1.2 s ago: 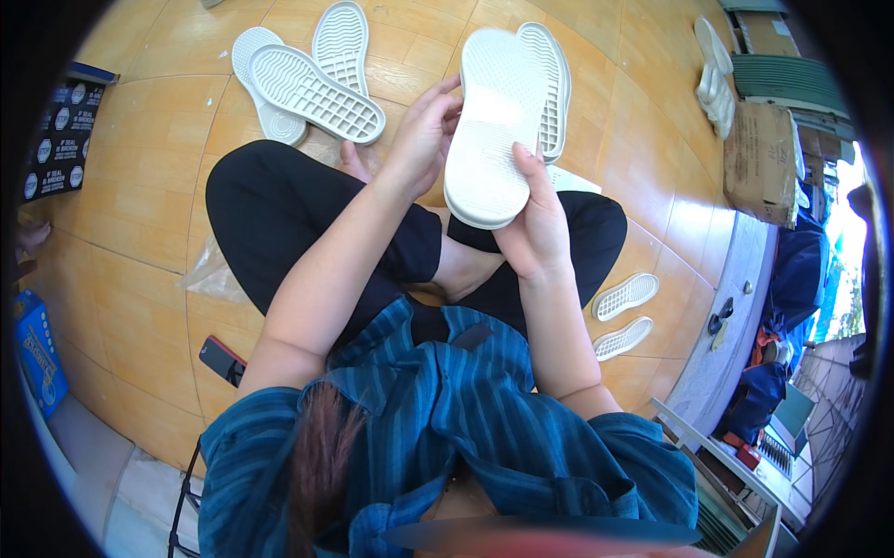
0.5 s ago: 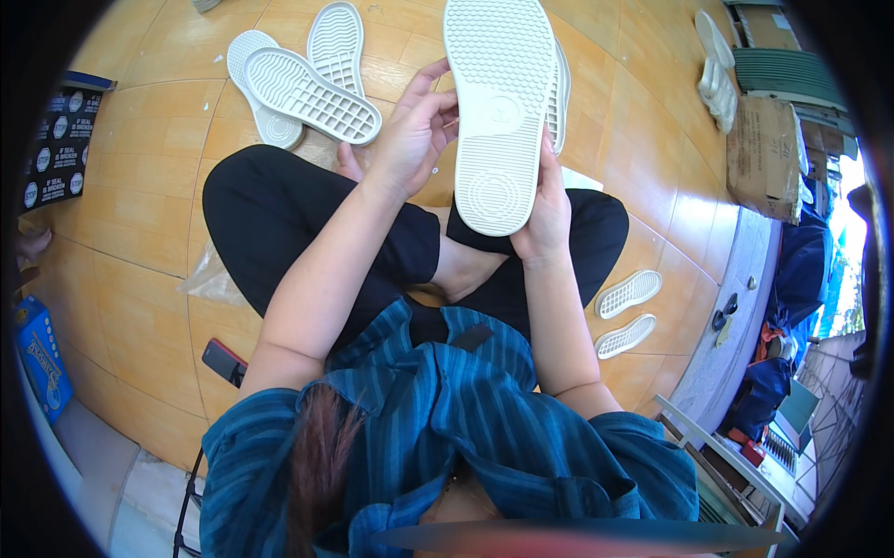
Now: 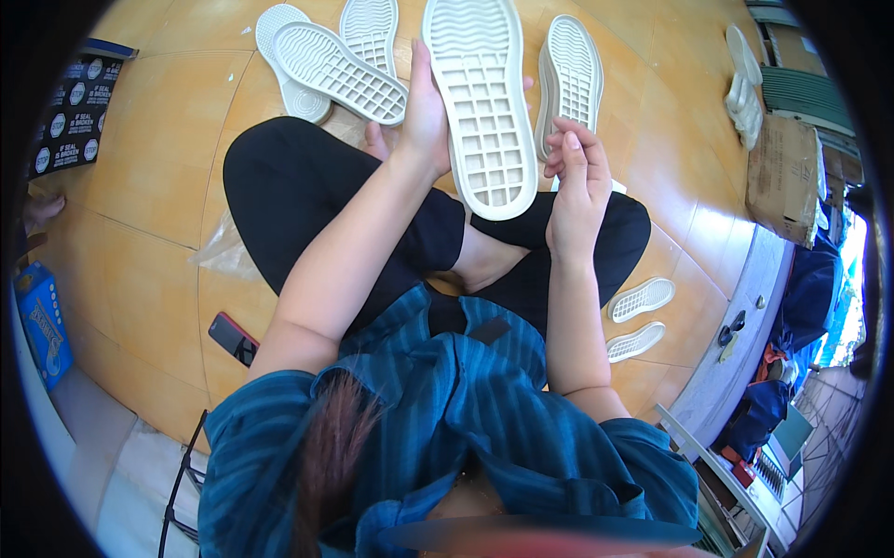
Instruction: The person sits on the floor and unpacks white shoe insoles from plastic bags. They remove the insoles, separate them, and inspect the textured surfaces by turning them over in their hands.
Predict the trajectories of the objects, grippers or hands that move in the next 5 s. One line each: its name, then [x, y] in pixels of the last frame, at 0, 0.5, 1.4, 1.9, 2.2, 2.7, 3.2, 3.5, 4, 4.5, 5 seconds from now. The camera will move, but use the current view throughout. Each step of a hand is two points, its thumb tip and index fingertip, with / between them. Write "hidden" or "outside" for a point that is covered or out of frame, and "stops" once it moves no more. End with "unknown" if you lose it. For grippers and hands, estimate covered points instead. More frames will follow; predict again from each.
white rubber shoe sole: [482, 98] [474, 99] [495, 103] [514, 86] [483, 90] [498, 74] stops
white rubber shoe sole: [342, 74] [342, 74] [342, 74] [342, 74] [342, 74] [342, 74] [342, 74] [343, 73] [495, 87] [472, 100] [485, 105]
left hand: [411, 46]/[501, 50] [407, 42]/[502, 37] [427, 43]/[512, 47] [436, 59]/[510, 65] [459, 64]/[479, 65] [474, 76]/[474, 71] [447, 56]/[452, 51] [432, 51]/[432, 41] [440, 51]/[460, 61] [444, 58]/[499, 88] [455, 57]/[517, 97]
right hand: [567, 138]/[547, 124] [540, 147]/[522, 125] [559, 150]/[537, 143] [553, 164]/[543, 154] [464, 180]/[502, 123] [478, 128]/[496, 104] [364, 148]/[380, 98] [404, 122]/[408, 105] [521, 174]/[513, 151] [521, 159]/[502, 143] [538, 147]/[499, 136]

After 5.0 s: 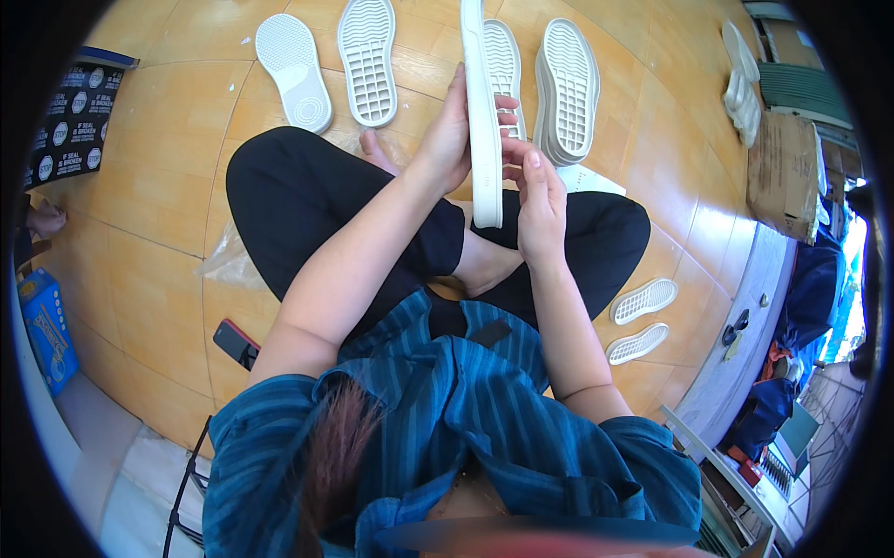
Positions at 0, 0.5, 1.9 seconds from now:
white rubber shoe sole: [482, 112] [493, 100] [533, 140]
left hand: [450, 65]/[513, 103] [466, 65]/[513, 86] [534, 129]/[526, 88]

